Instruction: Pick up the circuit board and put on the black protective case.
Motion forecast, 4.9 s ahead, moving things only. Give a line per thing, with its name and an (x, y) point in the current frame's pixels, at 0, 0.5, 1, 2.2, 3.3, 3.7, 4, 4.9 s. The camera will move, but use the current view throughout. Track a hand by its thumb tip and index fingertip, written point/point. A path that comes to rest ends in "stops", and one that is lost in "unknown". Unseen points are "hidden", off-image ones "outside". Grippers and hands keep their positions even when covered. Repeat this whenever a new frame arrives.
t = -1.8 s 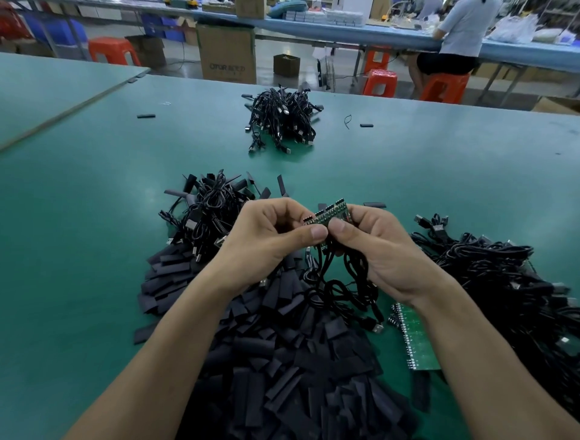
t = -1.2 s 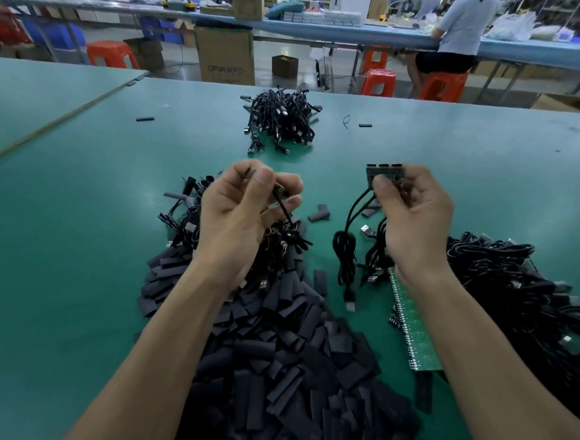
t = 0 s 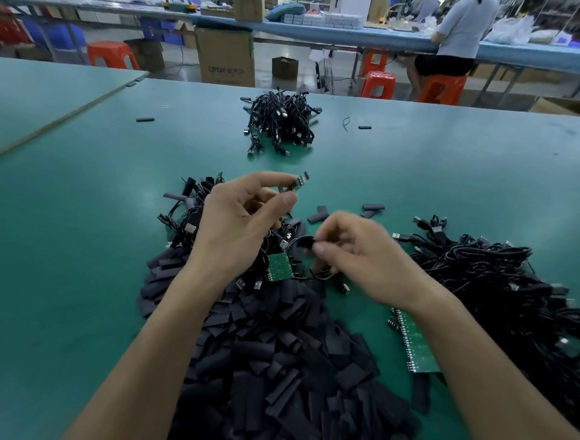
small green circuit board with cable: (298, 181) (313, 211) (318, 215) (316, 216) (314, 221) (314, 218) (314, 219) hidden
black protective sleeve: (308, 243) (351, 214) (349, 217) (344, 217) (338, 222) (338, 220) (336, 220) (328, 202)
left hand: (293, 194)/(299, 179) (308, 221)/(306, 204) (311, 224)/(309, 212) (306, 214)/(307, 212) (305, 218)/(298, 225) (306, 217)/(300, 232) (304, 217)/(303, 233) (305, 218)/(307, 231)
right hand: (312, 249)/(315, 248) (331, 216)/(334, 195) (330, 218)/(330, 200) (332, 225)/(325, 204) (322, 225)/(319, 210) (323, 222)/(321, 207) (317, 224)/(315, 206) (335, 201)/(342, 182)

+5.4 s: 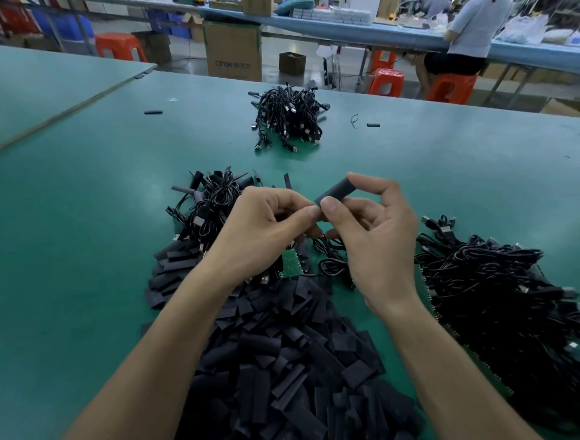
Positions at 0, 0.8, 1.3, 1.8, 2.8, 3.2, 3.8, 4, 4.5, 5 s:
small green circuit board with cable: (293, 271) (318, 228) (334, 202) (320, 206) (277, 148) (302, 169) (327, 198) (327, 200) stops
small green circuit board with cable: (291, 263) (324, 223) (345, 198) (331, 203) (286, 281) stops
small green circuit board with cable: (289, 255) (330, 218) (357, 194) (342, 200) (283, 272) stops
black protective sleeve: hidden hidden hidden hidden hidden hidden (346, 229) (355, 209) (360, 204) (358, 204)
left hand: (315, 209)/(320, 219) (255, 188)/(228, 154) (272, 190)/(273, 181) (331, 221)/(318, 218) (266, 149)/(277, 143) (294, 184)/(298, 147) (312, 207)/(320, 189) (313, 210)/(318, 191) (314, 210)/(319, 196) (318, 208)/(322, 199)
right hand: (325, 199)/(346, 176) (274, 272)/(272, 238) (347, 198)/(347, 201) (329, 209)/(322, 213) (296, 275)/(298, 264) (330, 337)/(329, 310) (352, 215)/(342, 223) (357, 211)/(346, 196) (347, 202)/(351, 193) (343, 205)/(349, 192)

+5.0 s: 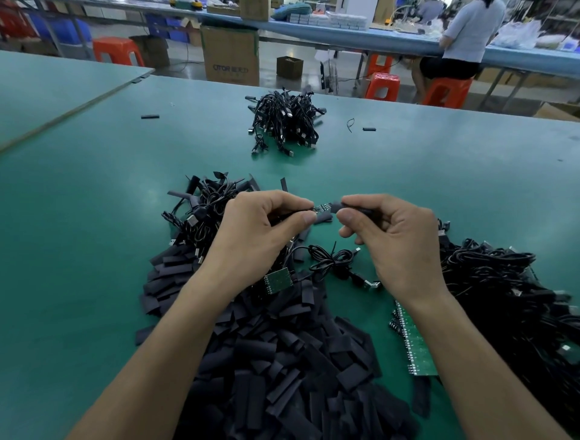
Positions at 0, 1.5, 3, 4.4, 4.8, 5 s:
small green circuit board with cable: (280, 285) (280, 285) (280, 285) hidden (308, 236) (316, 229)
small green circuit board with cable: (277, 276) (277, 276) (277, 276) hidden (316, 238) (326, 225)
black protective sleeve: (351, 210) (338, 220) (337, 211) hidden hidden hidden
left hand: (312, 213)/(316, 205) (319, 224)/(306, 224) (313, 224)/(313, 231) (263, 212)/(239, 169) (244, 196)/(241, 181) (294, 204)/(287, 196)
right hand: (336, 211)/(342, 198) (333, 222)/(334, 211) (340, 206)/(352, 187) (263, 300)/(264, 264) (310, 240)/(313, 243) (320, 230)/(324, 225)

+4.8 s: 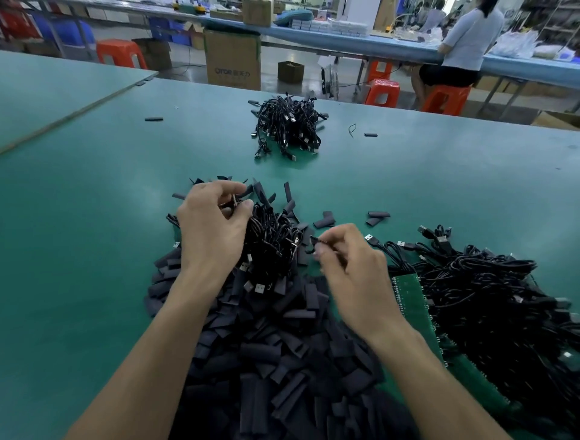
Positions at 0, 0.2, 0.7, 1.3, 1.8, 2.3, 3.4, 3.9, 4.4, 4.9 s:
small green circuit board with cable: (315, 240) (324, 233) (328, 226) (323, 225) (270, 163) (285, 177) (317, 215) stops
small green circuit board with cable: (322, 242) (333, 230) (340, 225) (336, 224) (321, 225) (283, 292) stops
left hand: (250, 200)/(247, 185) (301, 208)/(294, 200) (338, 239)/(323, 237) (337, 238)/(325, 240) (270, 167)/(275, 180) (280, 186)/(302, 174) (309, 216)/(316, 210) (301, 215)/(314, 203) (300, 216)/(312, 203) (304, 219)/(314, 204)
right hand: (316, 244)/(319, 248) (326, 234)/(330, 230) (336, 235)/(340, 232) (334, 236)/(332, 229) (321, 234)/(324, 223) (340, 339)/(344, 315) (325, 276)/(321, 271) (317, 287)/(315, 259) (315, 303)/(328, 277) (326, 266)/(322, 265)

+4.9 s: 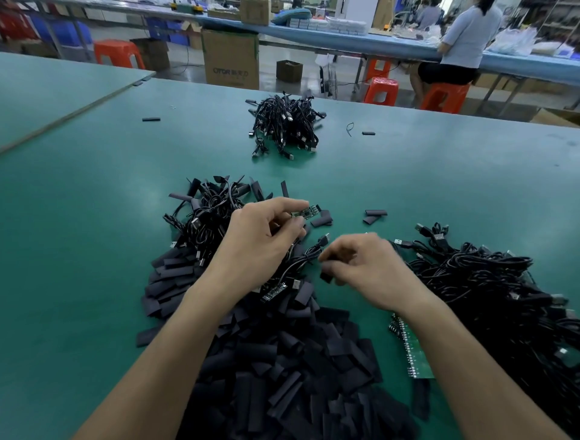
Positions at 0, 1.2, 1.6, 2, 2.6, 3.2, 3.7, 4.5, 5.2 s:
small green circuit board with cable: (309, 212) (322, 218) (319, 228) hidden hidden hidden hidden hidden hidden
small green circuit board with cable: (275, 291) (275, 291) (275, 291) (275, 291) (275, 291) (275, 291) (275, 291) (275, 291) (278, 308)
black protective sleeve: (327, 275) (352, 221) (346, 228) (340, 231) (340, 224) (338, 212) (337, 205) (251, 149) hidden
left hand: (299, 218)/(309, 203) (310, 219)/(317, 215) (309, 228)/(317, 224) (315, 230)/(312, 221) (313, 220)/(309, 238) (317, 227)/(320, 238) (320, 223)/(323, 230) (240, 188)/(221, 172) (263, 210)/(256, 201)
right hand: (322, 265)/(318, 263) (334, 221)/(338, 208) (329, 236)/(328, 214) (322, 239)/(318, 221) (330, 231)/(330, 217) (340, 214)/(349, 193) (339, 202)/(348, 188) (288, 301)/(278, 252) (276, 305)/(270, 296)

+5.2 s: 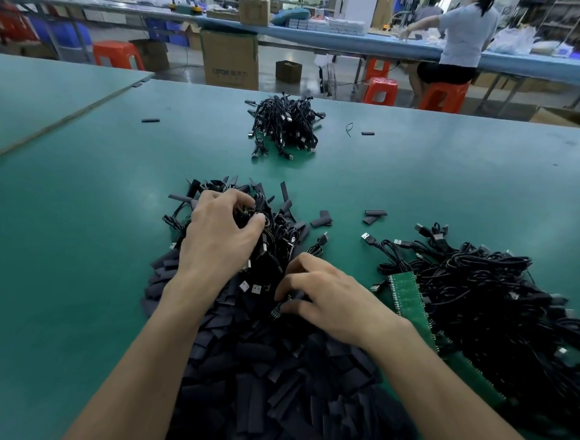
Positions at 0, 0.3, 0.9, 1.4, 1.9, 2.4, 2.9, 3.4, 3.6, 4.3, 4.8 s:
small green circuit board with cable: (278, 309) (282, 307) (343, 168) (288, 168) (287, 181) (309, 199) (315, 216) (321, 217) (321, 218) (320, 222) hidden
black protective sleeve: hidden hidden hidden hidden (309, 284) (316, 258) (344, 220) (349, 217) (350, 217) (345, 222) (329, 237)
left hand: (262, 211)/(255, 202) (261, 200)/(261, 205) (326, 211)/(326, 212) (288, 193)/(276, 203) (290, 185)/(273, 218) (294, 203)/(299, 224) (301, 215)/(305, 240) (306, 211)/(303, 246) (305, 212)/(302, 248) (303, 214)/(297, 248) (310, 234)/(306, 261)
right hand: (277, 306)/(270, 297) (280, 306)/(275, 292) (334, 171)/(335, 172) (292, 290)/(296, 266) (302, 291)/(309, 281) (318, 256)/(319, 255) (328, 223)/(334, 207) (335, 216)/(340, 206) (336, 218)/(342, 205) (335, 227)/(334, 210) (319, 244)/(317, 228)

